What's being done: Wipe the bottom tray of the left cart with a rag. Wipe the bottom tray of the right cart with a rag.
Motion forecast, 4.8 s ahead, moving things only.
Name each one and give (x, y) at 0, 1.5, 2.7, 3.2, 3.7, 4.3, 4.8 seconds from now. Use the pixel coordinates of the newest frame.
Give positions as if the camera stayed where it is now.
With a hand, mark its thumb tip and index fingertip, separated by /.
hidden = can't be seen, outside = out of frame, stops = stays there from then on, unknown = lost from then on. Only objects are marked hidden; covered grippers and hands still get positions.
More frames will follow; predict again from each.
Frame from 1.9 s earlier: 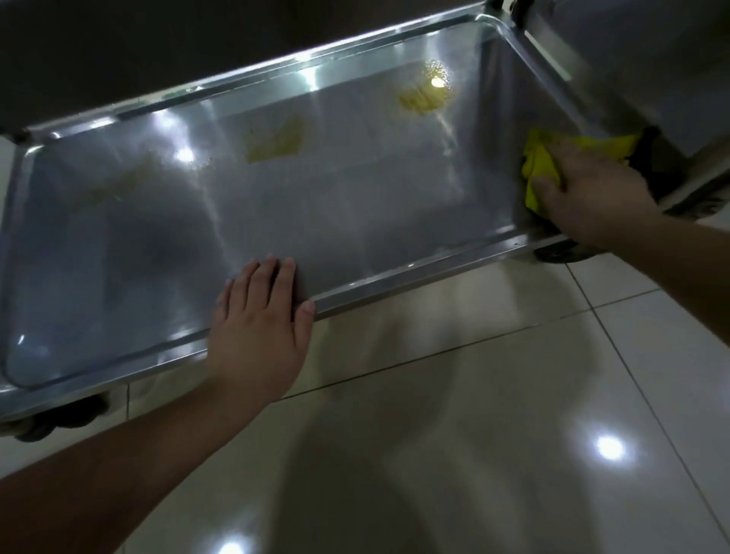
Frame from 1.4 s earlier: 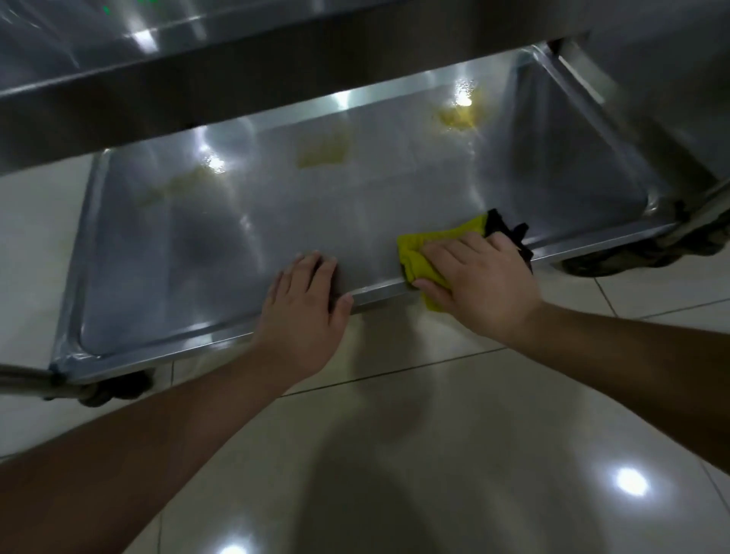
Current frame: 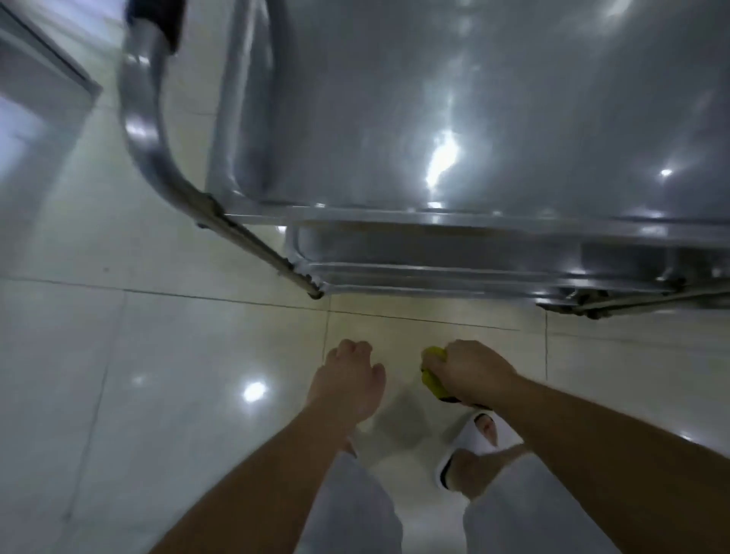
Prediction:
yellow rag with black trim: (437, 374) outside outside outside outside outside outside
left hand: (379, 361)/(368, 345) outside outside outside outside outside outside
right hand: (428, 354)/(450, 380) outside outside outside outside outside outside

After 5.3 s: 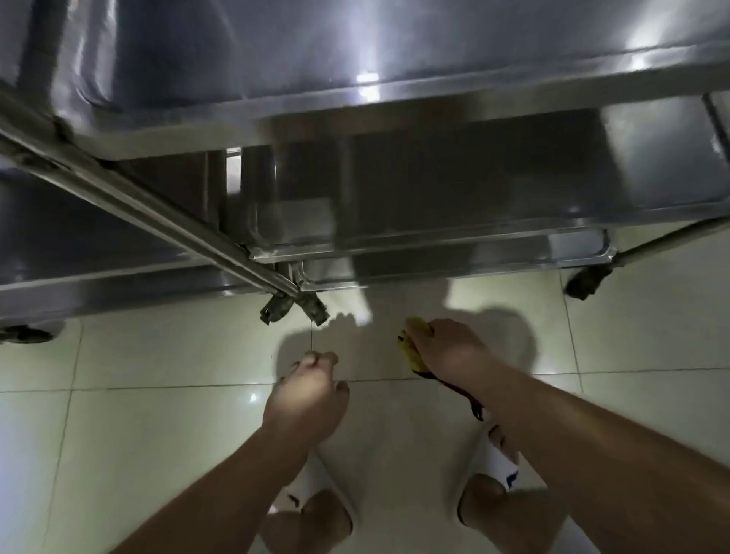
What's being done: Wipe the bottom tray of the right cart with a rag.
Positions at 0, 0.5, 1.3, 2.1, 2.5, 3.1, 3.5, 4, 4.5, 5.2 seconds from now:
yellow rag with black trim: (416, 348) (359, 285) (317, 261) (351, 204) (322, 258) (397, 255) (441, 250) (507, 222) (404, 214) (393, 221)
left hand: (342, 379)/(336, 355) (326, 322)/(321, 318) (292, 285)/(288, 284) (290, 287)/(288, 285) (292, 286)/(287, 285) (343, 297)/(341, 293) (379, 267)/(371, 256) stops
right hand: (412, 322)/(426, 362) (355, 269)/(367, 289) (300, 274)/(298, 255) (329, 214)/(338, 194) (307, 267)/(302, 248) (380, 265)/(380, 247) (422, 260)/(424, 240) (487, 215)/(502, 201) (386, 227)/(386, 208) (377, 227)/(374, 209)

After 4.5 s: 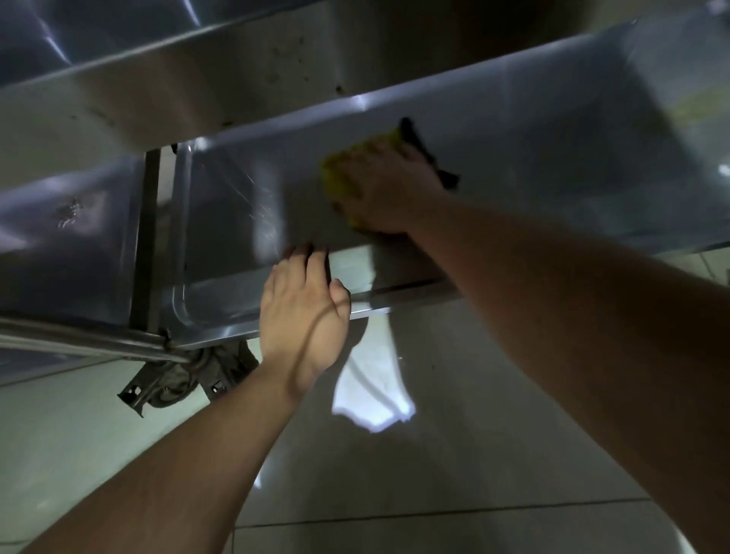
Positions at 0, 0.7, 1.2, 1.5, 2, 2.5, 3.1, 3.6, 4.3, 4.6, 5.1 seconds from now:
yellow rag with black trim: (376, 169) (356, 185) (613, 191) (560, 204) outside (513, 145) outside (603, 201) (588, 233) (484, 290) outside
left hand: (328, 285)/(316, 255) (329, 285)/(314, 252) (333, 276)/(318, 251) (416, 261)/(397, 235) (462, 247)/(445, 213) (462, 248)/(442, 218) (459, 252)/(440, 218) (462, 252)/(443, 215) (445, 271)/(434, 247) (408, 311)/(387, 288) outside/(193, 548)
right hand: (341, 197)/(342, 165) (321, 195)/(317, 167) (566, 203)/(563, 170) (515, 226)/(511, 185) (727, 149)/outside (474, 184)/(465, 142) (689, 94)/(719, 64) (561, 235)/(554, 197) (556, 240)/(586, 237) (457, 285)/(495, 280) outside

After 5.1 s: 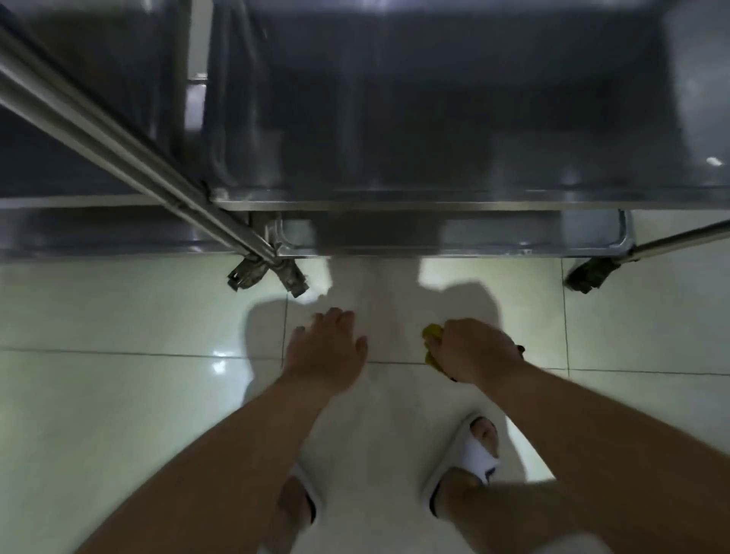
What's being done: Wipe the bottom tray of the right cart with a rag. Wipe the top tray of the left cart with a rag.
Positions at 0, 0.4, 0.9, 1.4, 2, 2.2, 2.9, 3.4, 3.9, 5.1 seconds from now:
yellow rag with black trim: (437, 347) (371, 502) hidden hidden hidden hidden hidden hidden outside outside
left hand: (364, 335)/(351, 320) (90, 483)/(114, 404) unknown
right hand: (433, 340)/(454, 353) (350, 445)/(415, 522) unknown

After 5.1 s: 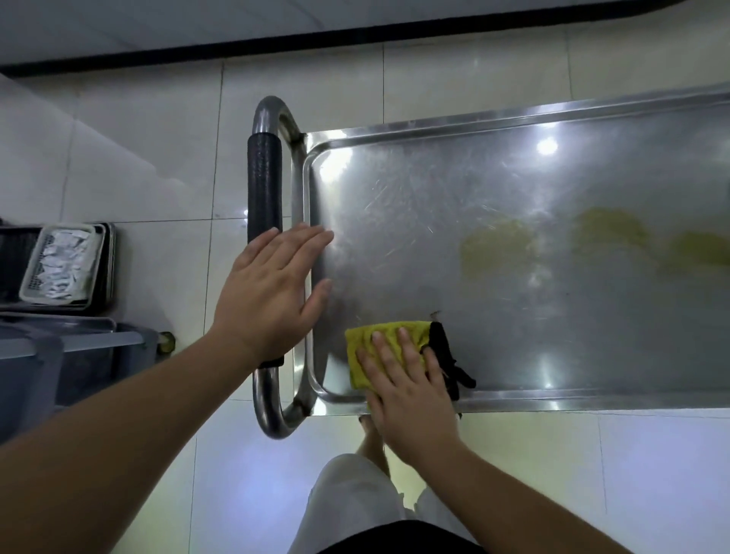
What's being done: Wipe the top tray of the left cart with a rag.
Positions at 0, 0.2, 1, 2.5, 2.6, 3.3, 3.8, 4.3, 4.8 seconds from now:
yellow rag with black trim: (399, 354) (357, 365) (477, 146) (634, 375) (587, 365) (550, 308) (363, 282) (592, 223) (356, 218)
left hand: (324, 277)/(323, 232) (323, 277)/(323, 233) (324, 282)/(323, 238) (317, 288)/(323, 248) (317, 288)/(323, 247) (318, 288)/(324, 251) (317, 283)/(321, 251) (316, 284)/(324, 251) (318, 283)/(324, 240)
right hand: (372, 391)/(368, 349) (334, 403)/(325, 364) (440, 165)/(444, 129) (592, 397)/(595, 356) (540, 385)/(550, 344) (515, 325)/(518, 287) (335, 318)/(332, 277) (552, 223)/(568, 192) (327, 251)/(324, 213)

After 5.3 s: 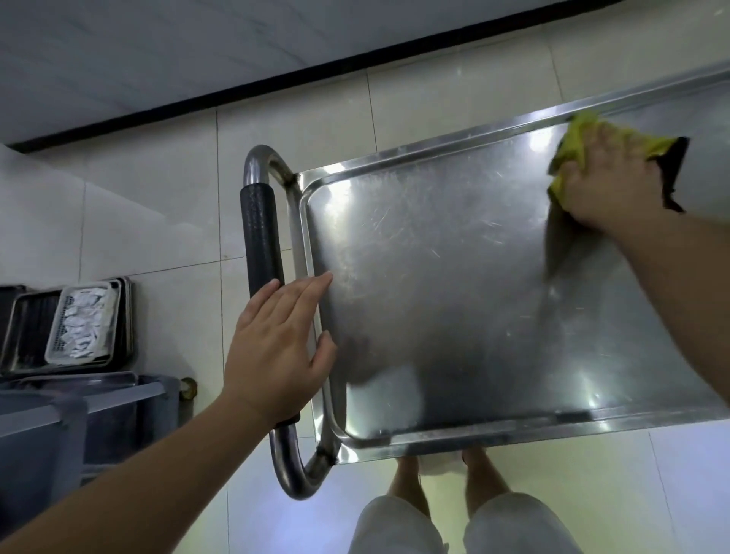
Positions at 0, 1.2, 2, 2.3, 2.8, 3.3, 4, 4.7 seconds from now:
yellow rag with black trim: (616, 160) (398, 304) (715, 369) (714, 372) (691, 355) outside (691, 249) (611, 221)
left hand: (326, 330)/(325, 277) (312, 330)/(320, 284) (329, 333)/(330, 291) (390, 365)/(393, 324) (557, 328)/(530, 293) (559, 323)/(525, 288) stops
right hand: (568, 164)/(592, 133) (382, 354)/(366, 323) (679, 387)/(662, 329) (674, 388)/(654, 330) (653, 389)/(643, 339) outside (669, 287)/(650, 241) (584, 258)/(571, 216)

